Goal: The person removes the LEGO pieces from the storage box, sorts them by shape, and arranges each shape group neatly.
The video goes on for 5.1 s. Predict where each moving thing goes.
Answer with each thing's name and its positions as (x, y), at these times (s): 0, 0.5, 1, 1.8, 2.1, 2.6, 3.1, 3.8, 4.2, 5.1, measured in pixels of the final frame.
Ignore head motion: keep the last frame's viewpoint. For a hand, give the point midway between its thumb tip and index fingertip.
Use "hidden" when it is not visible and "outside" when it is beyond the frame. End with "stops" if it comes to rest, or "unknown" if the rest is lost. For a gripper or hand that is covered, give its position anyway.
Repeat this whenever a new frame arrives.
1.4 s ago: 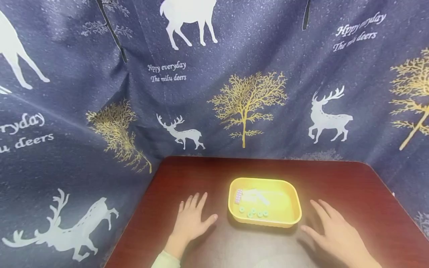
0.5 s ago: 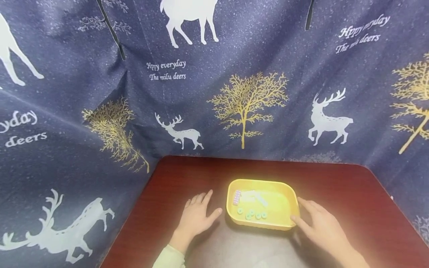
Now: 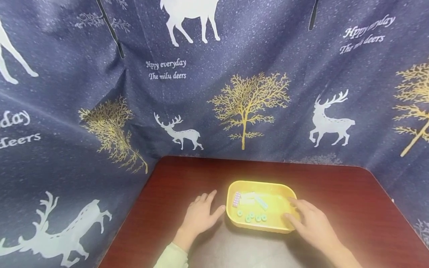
left hand: (219, 198) (221, 196) (222, 195) (223, 191) (224, 191) (228, 192) (229, 194) stops
right hand: (287, 207) (276, 205) (268, 203) (261, 200) (259, 199) (259, 201) (258, 202) (258, 202) (257, 203) (255, 209)

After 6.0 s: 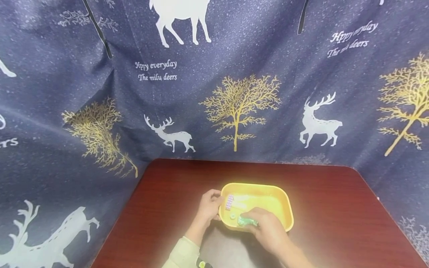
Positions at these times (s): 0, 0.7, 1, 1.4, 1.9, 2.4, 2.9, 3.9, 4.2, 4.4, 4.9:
mint green rectangular LEGO brick: (247, 221) (234, 239) (232, 244) (230, 248) stops
right hand: (242, 224) (229, 241) (227, 247) (225, 253) (225, 254) (228, 244) (232, 231) (236, 207) stops

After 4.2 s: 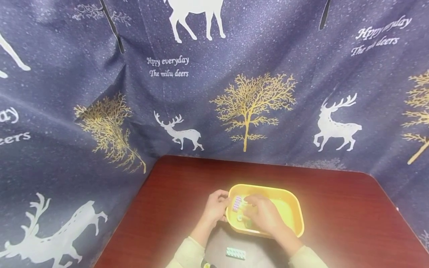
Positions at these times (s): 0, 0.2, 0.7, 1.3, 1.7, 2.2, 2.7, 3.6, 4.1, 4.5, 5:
white rectangular LEGO brick: (245, 207) (245, 207) (243, 207) (244, 207) (243, 208) (247, 210) (254, 213) (264, 223) (264, 231) (264, 238) (262, 250)
right hand: (245, 207) (244, 207) (243, 209) (243, 209) (245, 211) (247, 211) (252, 215) (260, 224) (260, 233) (261, 240) (259, 251)

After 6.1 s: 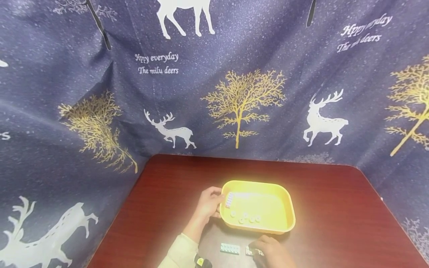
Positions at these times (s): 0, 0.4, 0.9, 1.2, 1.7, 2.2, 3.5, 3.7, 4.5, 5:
right hand: (252, 254) (252, 255) (252, 248) (252, 242) (251, 227) (250, 217) (243, 197) (243, 196) (242, 198) (243, 204)

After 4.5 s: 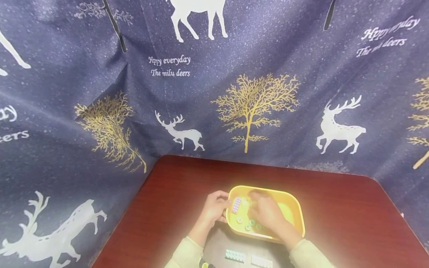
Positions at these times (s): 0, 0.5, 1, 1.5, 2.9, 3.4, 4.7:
pale yellow rectangular LEGO brick: (249, 202) (250, 208) (251, 210) (251, 211) (272, 225) (280, 234) (286, 260)
right hand: (250, 204) (250, 210) (251, 211) (253, 213) (268, 226) (276, 236) (283, 264)

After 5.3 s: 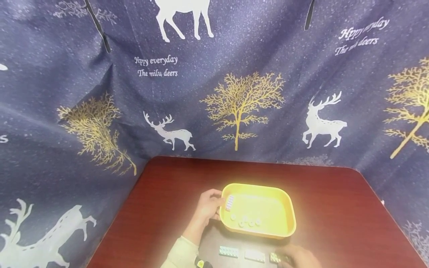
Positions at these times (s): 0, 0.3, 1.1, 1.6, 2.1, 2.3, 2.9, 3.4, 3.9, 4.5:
right hand: (276, 261) (275, 263) (273, 258) (271, 242) (259, 221) (255, 219) (245, 211) (234, 209) (230, 208) (226, 208)

